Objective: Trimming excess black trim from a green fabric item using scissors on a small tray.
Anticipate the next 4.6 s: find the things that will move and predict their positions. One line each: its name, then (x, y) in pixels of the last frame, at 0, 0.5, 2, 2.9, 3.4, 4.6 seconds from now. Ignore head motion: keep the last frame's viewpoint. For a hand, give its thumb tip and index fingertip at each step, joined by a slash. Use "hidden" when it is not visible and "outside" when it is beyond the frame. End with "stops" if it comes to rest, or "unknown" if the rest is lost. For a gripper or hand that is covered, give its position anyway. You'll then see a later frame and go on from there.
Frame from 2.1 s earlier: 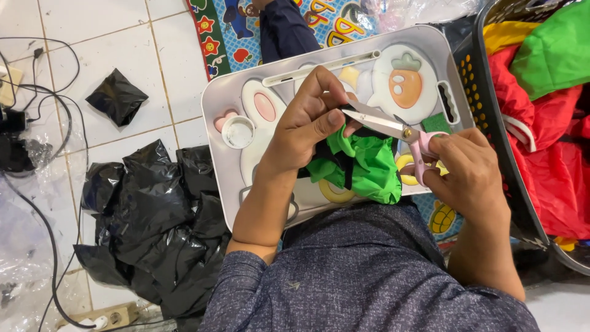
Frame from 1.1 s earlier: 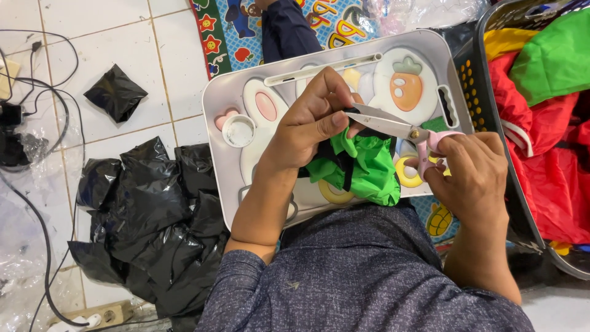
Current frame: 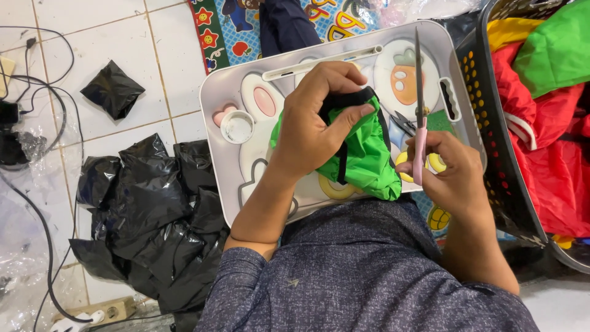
green fabric item with black trim: (357, 149) (354, 138) (354, 105) (365, 123) (362, 125) (357, 133)
pink-handled scissors: (421, 113) (427, 114) (427, 111) (426, 110) (429, 108) (415, 133)
left hand: (370, 111)/(355, 98) (354, 102)/(346, 89) (340, 109)/(348, 58) (362, 112)/(373, 71) (358, 105)/(365, 74) (350, 104)/(361, 86)
right hand: (399, 165)/(412, 146) (404, 171)/(419, 152) (398, 168)/(417, 144) (394, 162)/(412, 134) (391, 158)/(414, 130) (419, 175)/(434, 151)

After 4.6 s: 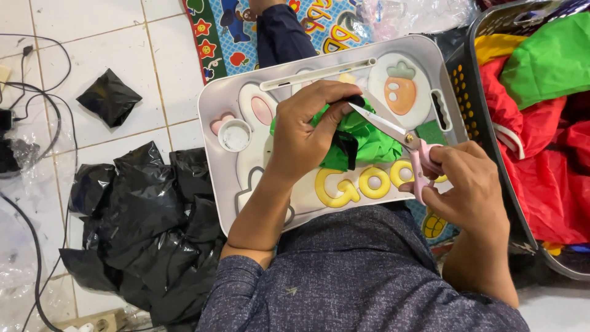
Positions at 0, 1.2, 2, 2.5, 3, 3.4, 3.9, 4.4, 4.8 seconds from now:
green fabric item with black trim: (355, 138) (355, 145) (349, 148) (348, 151) stops
pink-handled scissors: (410, 139) (409, 140) (422, 126) (416, 132) (403, 138) (402, 140) (403, 139) (406, 140) (400, 140)
left hand: (348, 110)/(358, 93) (347, 117)/(361, 98) (341, 104)/(338, 88) (348, 106)/(337, 79) (352, 111)/(348, 95) (353, 113)/(346, 98) (351, 114)/(346, 102) (353, 112)/(347, 98) (353, 117)/(352, 102)
right hand: (414, 180)/(429, 157) (414, 179)/(428, 158) (409, 176)/(432, 157) (410, 180)/(428, 160) (404, 181)/(424, 161) (401, 179)/(422, 163) (407, 177)/(421, 168) (398, 182)/(419, 164) (393, 189)/(416, 161)

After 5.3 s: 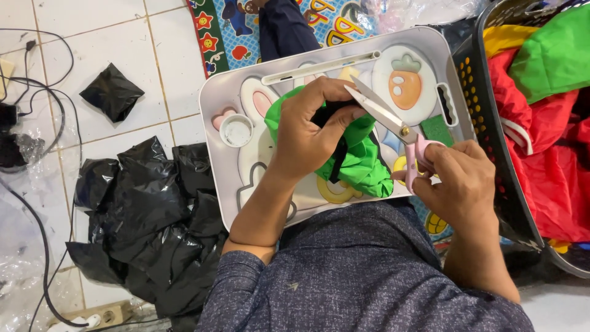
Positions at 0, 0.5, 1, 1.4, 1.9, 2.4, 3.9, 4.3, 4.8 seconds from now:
green fabric item with black trim: (350, 149) (349, 150) (349, 150) (353, 144) (354, 135) (351, 135) (321, 119) (345, 115) (343, 147)
pink-handled scissors: (405, 132) (410, 134) (403, 135) (495, 118) (516, 90) (466, 94) (434, 117) stops
left hand: (359, 113)/(352, 102) (359, 113)/(355, 97) (358, 114)/(353, 100) (357, 112)/(350, 97) (335, 104)/(328, 90) (335, 102)/(330, 91) (365, 108)/(370, 115) (352, 112)/(368, 92) (360, 123)/(367, 101)
right hand: (403, 162)/(422, 157) (402, 179)/(424, 158) (399, 168)/(421, 157) (445, 153)/(471, 132) (499, 142)/(510, 131) (470, 147)/(482, 134) (385, 127)/(381, 101) (382, 110)/(379, 103) (386, 127)/(400, 102)

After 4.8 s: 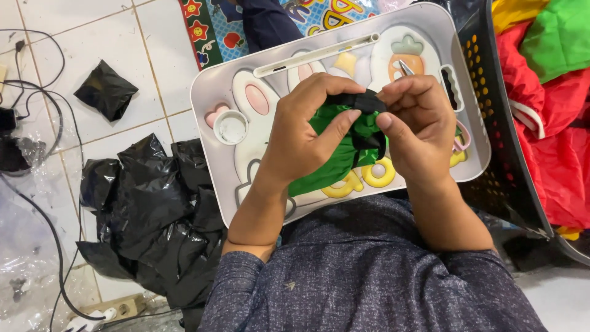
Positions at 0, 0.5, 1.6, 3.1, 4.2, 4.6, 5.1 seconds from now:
green fabric item with black trim: (336, 143) (335, 147) (343, 149) (330, 143) (311, 157) (311, 164) (311, 162)
pink-handled scissors: (433, 106) (433, 106) (433, 106) (429, 99) (402, 125) (384, 132) (383, 134)
left hand: (353, 118)/(359, 95) (349, 125)/(351, 99) (356, 109)/(357, 103) (335, 99)/(332, 91) (328, 103)/(322, 88) (338, 109)/(339, 98) (337, 103)/(345, 95)
right hand: (383, 119)/(396, 92) (376, 115)/(394, 94) (375, 97)/(366, 104) (444, 138)/(455, 126) (380, 188)/(399, 150) (372, 187)/(392, 149) (372, 183)/(385, 150)

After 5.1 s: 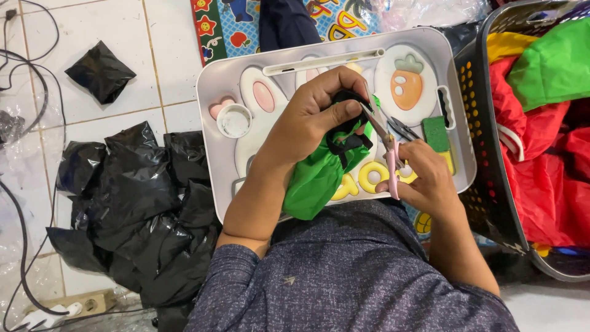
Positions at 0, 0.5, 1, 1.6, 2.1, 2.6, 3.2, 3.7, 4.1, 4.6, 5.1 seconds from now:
green fabric item with black trim: (327, 159) (328, 158) (327, 160) (327, 158) (326, 161) (325, 158) (332, 153) (332, 149) (350, 140) (350, 149) (348, 143)
pink-handled scissors: (389, 140) (388, 139) (384, 141) (409, 133) (389, 142) (432, 111) (441, 116) (430, 121) stops
left hand: (360, 103)/(367, 97) (360, 103)/(367, 98) (359, 101)/(366, 96) (357, 100)/(366, 94) (360, 107)/(370, 99) (365, 106)/(378, 97) (352, 91)/(366, 86) (351, 94)/(355, 81) (362, 115)/(363, 85) (359, 97)/(363, 98) (346, 97)/(364, 92)
right hand: (374, 187)/(388, 156) (375, 182)/(387, 156) (369, 189)/(384, 162) (380, 190)/(393, 163) (372, 188)/(388, 155) (407, 157)/(419, 131) (453, 159)/(460, 144) (408, 134)/(422, 124) (387, 108)/(393, 101) (423, 83)/(418, 78) (388, 85)/(384, 77)

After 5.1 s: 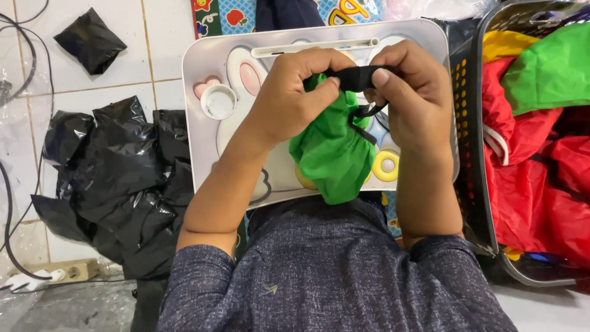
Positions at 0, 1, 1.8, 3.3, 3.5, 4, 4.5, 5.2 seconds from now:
green fabric item with black trim: (334, 136) (322, 119) (323, 130) (314, 125) (315, 125) (312, 124) (319, 127) (319, 136)
left hand: (336, 87)/(355, 83) (318, 70)/(324, 65) (325, 107)/(325, 104) (293, 108)/(299, 91) (300, 121)/(308, 97) (301, 109)/(299, 99) (310, 116)/(308, 113) (306, 120)/(309, 110)
right hand: (382, 78)/(379, 69) (378, 47)/(388, 25) (347, 97)/(356, 100) (365, 95)/(375, 87) (333, 129)/(337, 94) (323, 137)/(335, 129) (353, 106)/(351, 101) (337, 108)/(344, 98)

